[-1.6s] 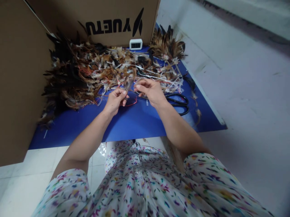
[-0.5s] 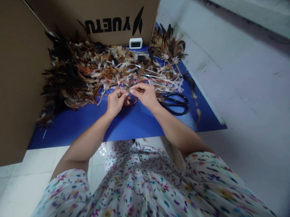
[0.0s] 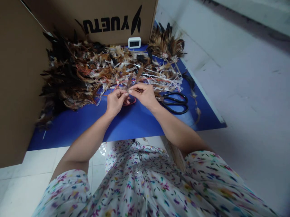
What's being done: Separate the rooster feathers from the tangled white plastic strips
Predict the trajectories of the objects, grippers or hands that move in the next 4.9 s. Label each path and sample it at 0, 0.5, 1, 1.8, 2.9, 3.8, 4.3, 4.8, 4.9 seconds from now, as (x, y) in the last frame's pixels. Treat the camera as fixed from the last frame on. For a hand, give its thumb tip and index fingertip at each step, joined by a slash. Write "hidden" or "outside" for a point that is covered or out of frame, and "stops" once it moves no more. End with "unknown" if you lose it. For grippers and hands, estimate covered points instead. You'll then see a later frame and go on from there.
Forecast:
bunch of brown feathers: (130, 83) (130, 82) (104, 67) (99, 65) (102, 67) (116, 75) (124, 79) (123, 81) (123, 81)
red plastic strip: (134, 102) (134, 102) (120, 102) (166, 30) (157, 56) stops
slender brown feather: hidden hidden (119, 92) (119, 92) (118, 93) (123, 91) (128, 86) hidden hidden
left hand: (131, 92)/(127, 95) (129, 89)/(125, 93) (107, 74)/(105, 82) (102, 74)/(100, 82) (104, 75)/(104, 81) (118, 83)/(114, 88) (126, 87)/(122, 91) (124, 89)/(122, 92) (122, 90)/(122, 92)
right hand: (129, 91)/(128, 92) (126, 92)/(130, 93) (131, 106)/(131, 105) (182, 31)/(180, 40) (126, 98)/(126, 98) (125, 90)/(127, 89) (124, 87)/(127, 87) (122, 91)/(123, 90) (120, 94)/(121, 93)

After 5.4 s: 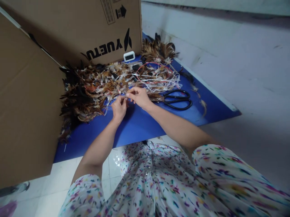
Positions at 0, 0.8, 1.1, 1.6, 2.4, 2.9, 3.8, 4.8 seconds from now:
bunch of brown feathers: (126, 90) (126, 89) (126, 89) (120, 87) (128, 91) (122, 89) (103, 82) (126, 89)
curved brown feather: hidden hidden hidden hidden hidden hidden (119, 101) (135, 88)
left hand: (127, 98)/(127, 99) (126, 98)/(127, 100) (126, 98)/(127, 100) (122, 93)/(119, 97) (127, 100)/(124, 102) (122, 98)/(119, 101) (106, 88)/(105, 94) (126, 98)/(122, 100)
right hand: (126, 94)/(128, 94) (127, 95)/(128, 96) (127, 96)/(128, 96) (123, 100)/(125, 101) (123, 102)/(126, 99) (124, 97)/(125, 96) (123, 97)/(122, 99) (124, 92)/(130, 94)

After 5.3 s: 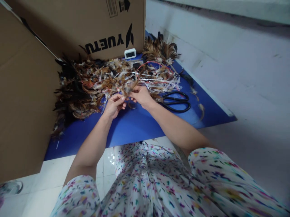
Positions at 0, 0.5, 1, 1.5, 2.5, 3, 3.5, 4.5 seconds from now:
bunch of brown feathers: (127, 87) (127, 88) (129, 89) (130, 89) (130, 89) (117, 81) (113, 80) (120, 84)
curved brown feather: (133, 86) (131, 88) (137, 89) (138, 90) (135, 93) hidden hidden hidden
small brown feather: hidden hidden hidden hidden hidden (132, 107) (130, 106) (125, 94)
left hand: (127, 98)/(122, 99) (123, 98)/(120, 100) (126, 98)/(122, 99) (127, 98)/(123, 100) (128, 99)/(125, 102) (120, 93)/(115, 97) (116, 89)/(112, 94) (121, 94)/(118, 97)
right hand: (121, 92)/(128, 94) (121, 98)/(126, 97) (122, 87)/(129, 93) (122, 90)/(129, 95) (128, 94)/(132, 96) (127, 95)/(129, 97) (134, 107)/(134, 110) (124, 92)/(128, 92)

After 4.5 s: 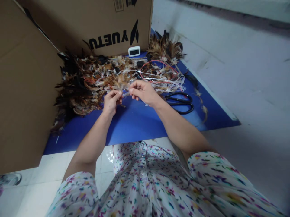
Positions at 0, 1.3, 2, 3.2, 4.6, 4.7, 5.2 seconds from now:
bunch of brown feathers: (123, 81) (124, 84) (123, 82) (127, 83) (101, 74) (99, 73) (103, 74)
small brown feather: (128, 92) (128, 92) (128, 91) (135, 92) hidden hidden hidden
left hand: (124, 91)/(120, 95) (128, 92)/(123, 96) (127, 91)/(123, 95) (130, 92)/(127, 97) (106, 82)/(105, 87) (104, 81)/(103, 86) (107, 82)/(107, 87)
right hand: (127, 90)/(131, 90) (125, 96)/(128, 94) (122, 98)/(128, 95) (129, 91)/(129, 93) (127, 98)/(124, 98) (125, 103)/(124, 102) (125, 104)/(124, 104)

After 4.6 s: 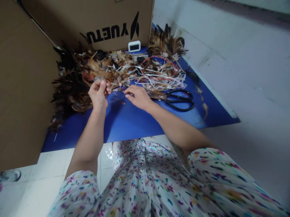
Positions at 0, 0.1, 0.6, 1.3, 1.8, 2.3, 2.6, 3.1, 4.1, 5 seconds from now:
bunch of brown feathers: (99, 69) (97, 68) (101, 69) (114, 73) (124, 76) (125, 78) (126, 78) (125, 78) (125, 77) (106, 69)
thin brown feather: (120, 101) (120, 101) (120, 103) (124, 91) (130, 84) (134, 86) (134, 86) (134, 87) (133, 86) hidden
left hand: (105, 78)/(104, 83) (103, 77)/(102, 82) (106, 78)/(106, 84) (117, 84)/(114, 88) (125, 87)/(123, 91) (128, 89)/(126, 93) (128, 89)/(126, 93) (127, 90)/(126, 93) (127, 89)/(125, 93) (110, 79)/(108, 85)
right hand: (126, 95)/(124, 95) (124, 100)/(123, 99) (124, 101)/(124, 102) (123, 90)/(125, 90) (123, 86)/(127, 87) (125, 85)/(128, 86) (125, 86)/(127, 87) (125, 87)/(127, 88) (125, 88)/(126, 88) (130, 90)/(127, 90)

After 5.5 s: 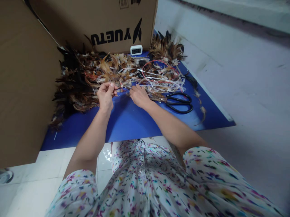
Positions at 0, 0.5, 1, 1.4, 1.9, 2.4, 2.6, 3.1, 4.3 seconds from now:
bunch of brown feathers: (111, 71) (120, 74) (126, 77) (126, 77) (123, 78) (126, 80) (127, 79) stops
fluffy brown feather: (127, 92) (129, 91) (129, 94) (129, 95) (128, 95) (129, 97) (131, 95) (137, 86) (135, 88)
left hand: (114, 81)/(112, 86) (122, 85)/(117, 89) (127, 89)/(122, 92) (127, 90)/(122, 92) (125, 88)/(122, 90) (127, 91)/(124, 92) (127, 91)/(123, 92) (129, 91)/(124, 93) (130, 92)/(126, 94)
right hand: (131, 93)/(130, 95) (129, 91)/(131, 92) (127, 93)/(130, 94) (128, 95)/(129, 95) (130, 91)/(128, 90) (127, 94)/(124, 95) (127, 91)/(125, 93) (129, 87)/(129, 86) (127, 89)/(129, 89)

